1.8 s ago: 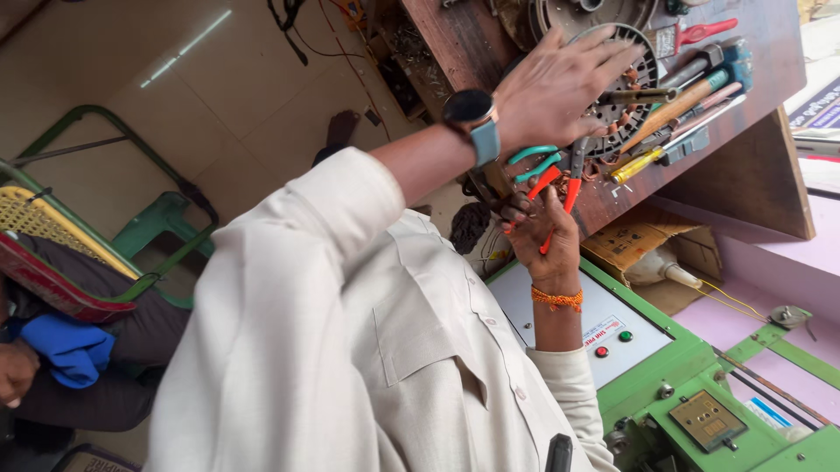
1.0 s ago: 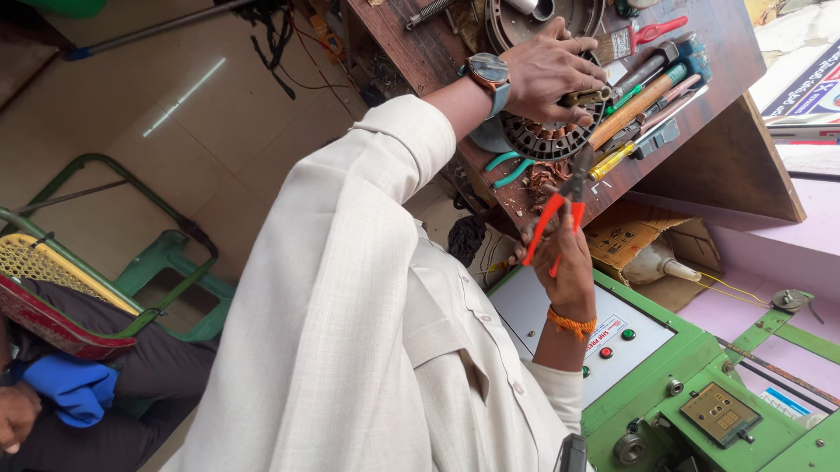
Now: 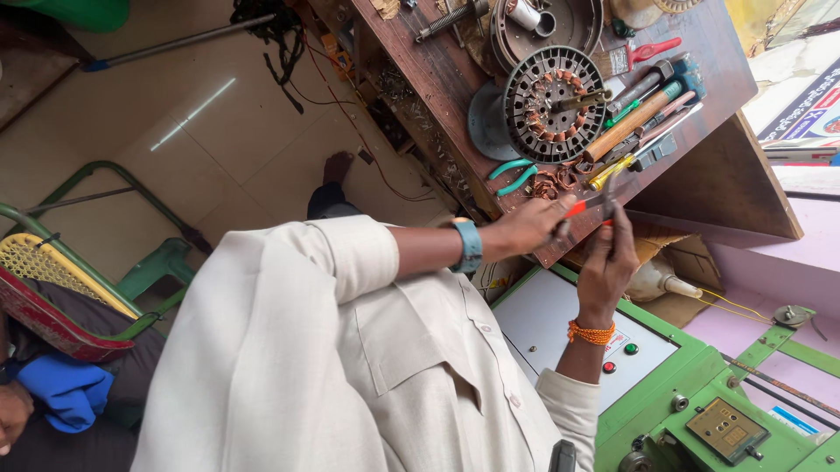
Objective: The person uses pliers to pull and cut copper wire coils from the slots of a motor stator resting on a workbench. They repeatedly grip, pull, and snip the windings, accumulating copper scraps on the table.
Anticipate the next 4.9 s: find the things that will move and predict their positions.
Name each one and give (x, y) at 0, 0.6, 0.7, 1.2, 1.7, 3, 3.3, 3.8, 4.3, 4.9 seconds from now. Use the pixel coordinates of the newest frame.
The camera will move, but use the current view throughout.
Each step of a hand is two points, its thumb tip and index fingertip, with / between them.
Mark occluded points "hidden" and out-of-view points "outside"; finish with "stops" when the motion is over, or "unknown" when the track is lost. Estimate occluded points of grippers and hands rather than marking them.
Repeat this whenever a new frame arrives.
red-handled cutting pliers: (593, 210) (537, 176) (536, 179) (537, 172) (531, 170) (544, 176) (545, 173) (553, 177) (586, 207) (627, 199)
left hand: (573, 197)/(561, 233) (541, 71)/(535, 59) (557, 52)/(548, 36) (597, 56)/(576, 50) (596, 88)/(600, 74) (497, 230)/(489, 227) (591, 121)/(611, 35) (618, 106)/(608, 84) (604, 141)/(641, 103) (594, 194)/(605, 211)
right hand: (604, 220)/(612, 198) (551, 201)/(549, 181) (551, 200)/(549, 180) (561, 194)/(549, 174) (537, 182)/(558, 166) (565, 177)/(511, 186) (543, 185)/(519, 192) (528, 203)/(523, 200) (574, 215)/(556, 205) (629, 210)/(641, 187)

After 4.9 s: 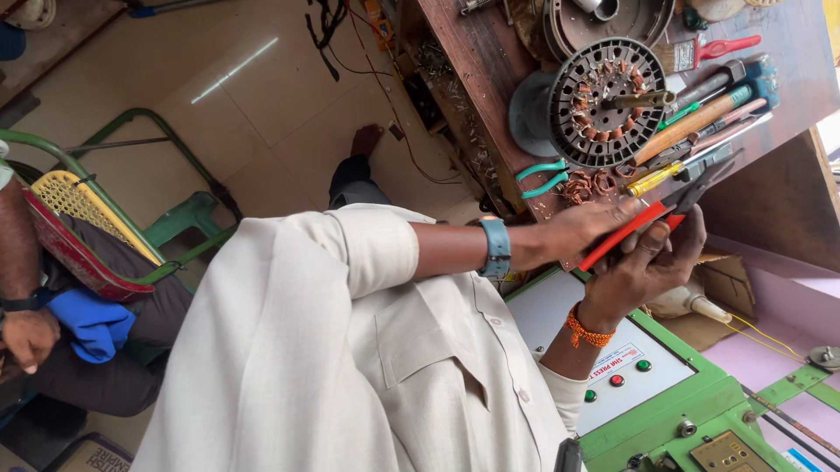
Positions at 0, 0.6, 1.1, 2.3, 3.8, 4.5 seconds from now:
red-handled cutting pliers: (663, 212) (570, 186) (567, 173) (566, 164) (567, 174) (594, 214)
left hand: (627, 202)/(637, 222) (558, 92)/(541, 83) (661, 41)/(657, 15) (643, 71)/(649, 43) (648, 5)/(624, 30) (700, 35)/(658, 41)
right hand: (663, 226)/(681, 201) (578, 213)/(584, 191) (576, 196)/(580, 177) (587, 187)/(578, 179) (538, 182)/(535, 181) (583, 218)/(576, 227)

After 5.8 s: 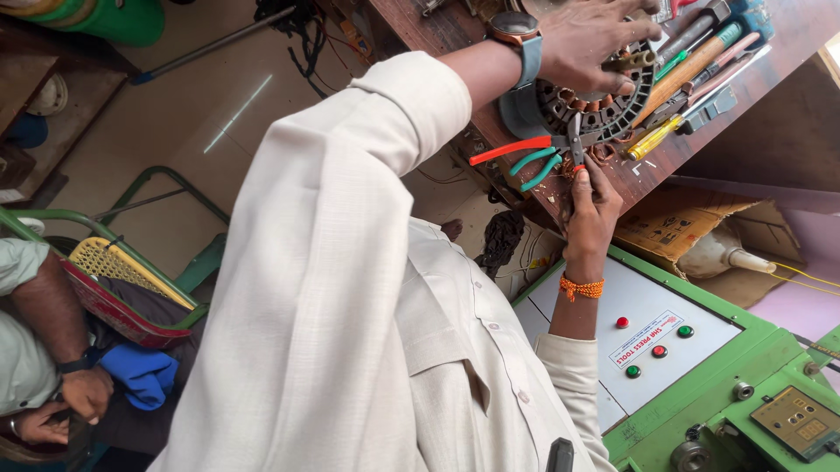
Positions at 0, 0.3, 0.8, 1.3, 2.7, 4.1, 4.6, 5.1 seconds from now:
red-handled cutting pliers: (567, 147) (559, 146) (561, 142) (557, 149) (560, 160) (641, 192) (558, 164) (555, 157)
right hand: (579, 171)/(575, 154) (578, 169)/(562, 164) (575, 155)/(594, 140) (580, 163)/(574, 153) (535, 183)/(530, 178) (642, 206)/(654, 180) (581, 183)/(581, 160) (575, 176)/(570, 156)

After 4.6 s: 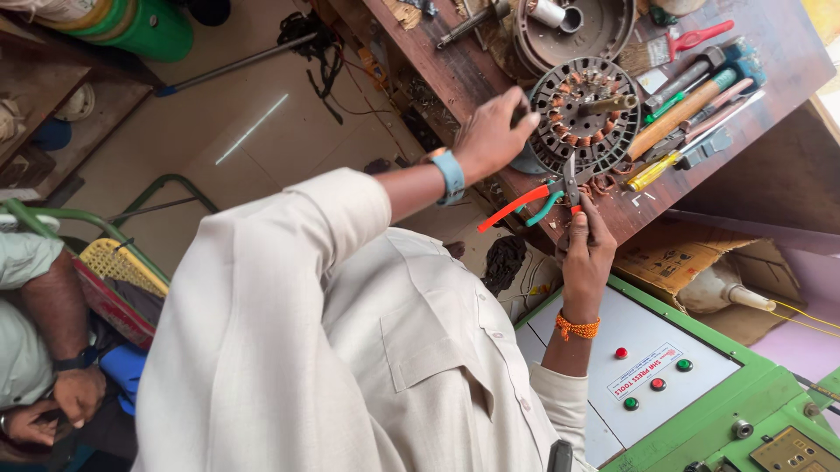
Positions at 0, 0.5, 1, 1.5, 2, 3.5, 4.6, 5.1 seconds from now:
red-handled cutting pliers: (560, 194) (558, 187) (561, 178) (555, 176) (571, 177) (586, 209) (693, 182) (573, 175)
left hand: (541, 115)/(526, 114) (668, 34)/(649, 23) (660, 60)/(650, 43) (658, 72)/(645, 58) (524, 138)/(501, 131) (640, 112)/(652, 68) (669, 192)/(684, 185) (553, 97)/(526, 110)
right hand: (582, 213)/(582, 191) (576, 206)/(572, 187) (570, 195)/(584, 178) (567, 197)/(578, 180) (593, 214)/(589, 182) (575, 220)/(569, 209) (688, 200)/(704, 172) (581, 202)/(588, 182)

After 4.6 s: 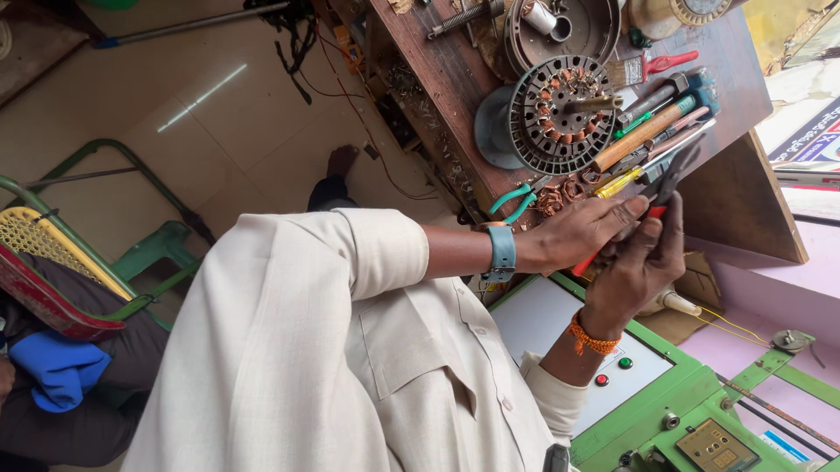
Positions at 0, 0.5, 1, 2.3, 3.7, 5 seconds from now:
red-handled cutting pliers: (656, 201) (546, 183) (540, 173) (545, 178) (557, 190) (659, 217)
left hand: (635, 208)/(646, 202) (536, 105)/(507, 114) (641, 40)/(621, 36) (473, 204)/(470, 204) (612, 122)/(635, 73) (625, 227)/(621, 244)
right hand: (652, 218)/(666, 192) (553, 210)/(560, 191) (553, 198)/(550, 180) (560, 203)/(559, 177) (541, 203)/(538, 203) (661, 245)/(657, 217)

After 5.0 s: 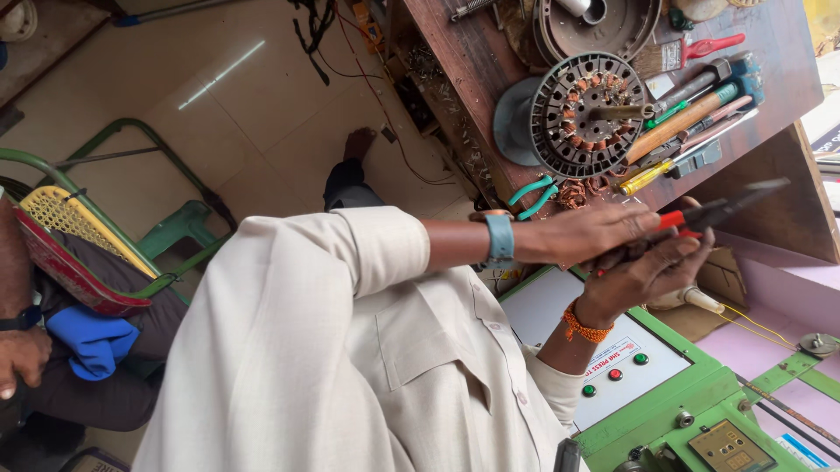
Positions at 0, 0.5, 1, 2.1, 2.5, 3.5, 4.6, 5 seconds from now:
red-handled cutting pliers: (689, 218) (570, 189) (554, 178) (558, 175) (567, 178) (559, 176) (552, 221) (705, 361)
left hand: (652, 227)/(646, 244) (565, 109)/(537, 111) (699, 66)/(686, 42) (665, 45)/outside (495, 208)/(505, 206) (655, 115)/(678, 51) (634, 115)/(651, 77) (629, 109)/(644, 76)
right hand: (689, 246)/(687, 216) (573, 216)/(577, 197) (559, 196)/(556, 189) (588, 187)/(575, 176) (578, 206)/(586, 174) (533, 185)/(530, 190) (545, 240)/(522, 224) (675, 374)/(641, 336)

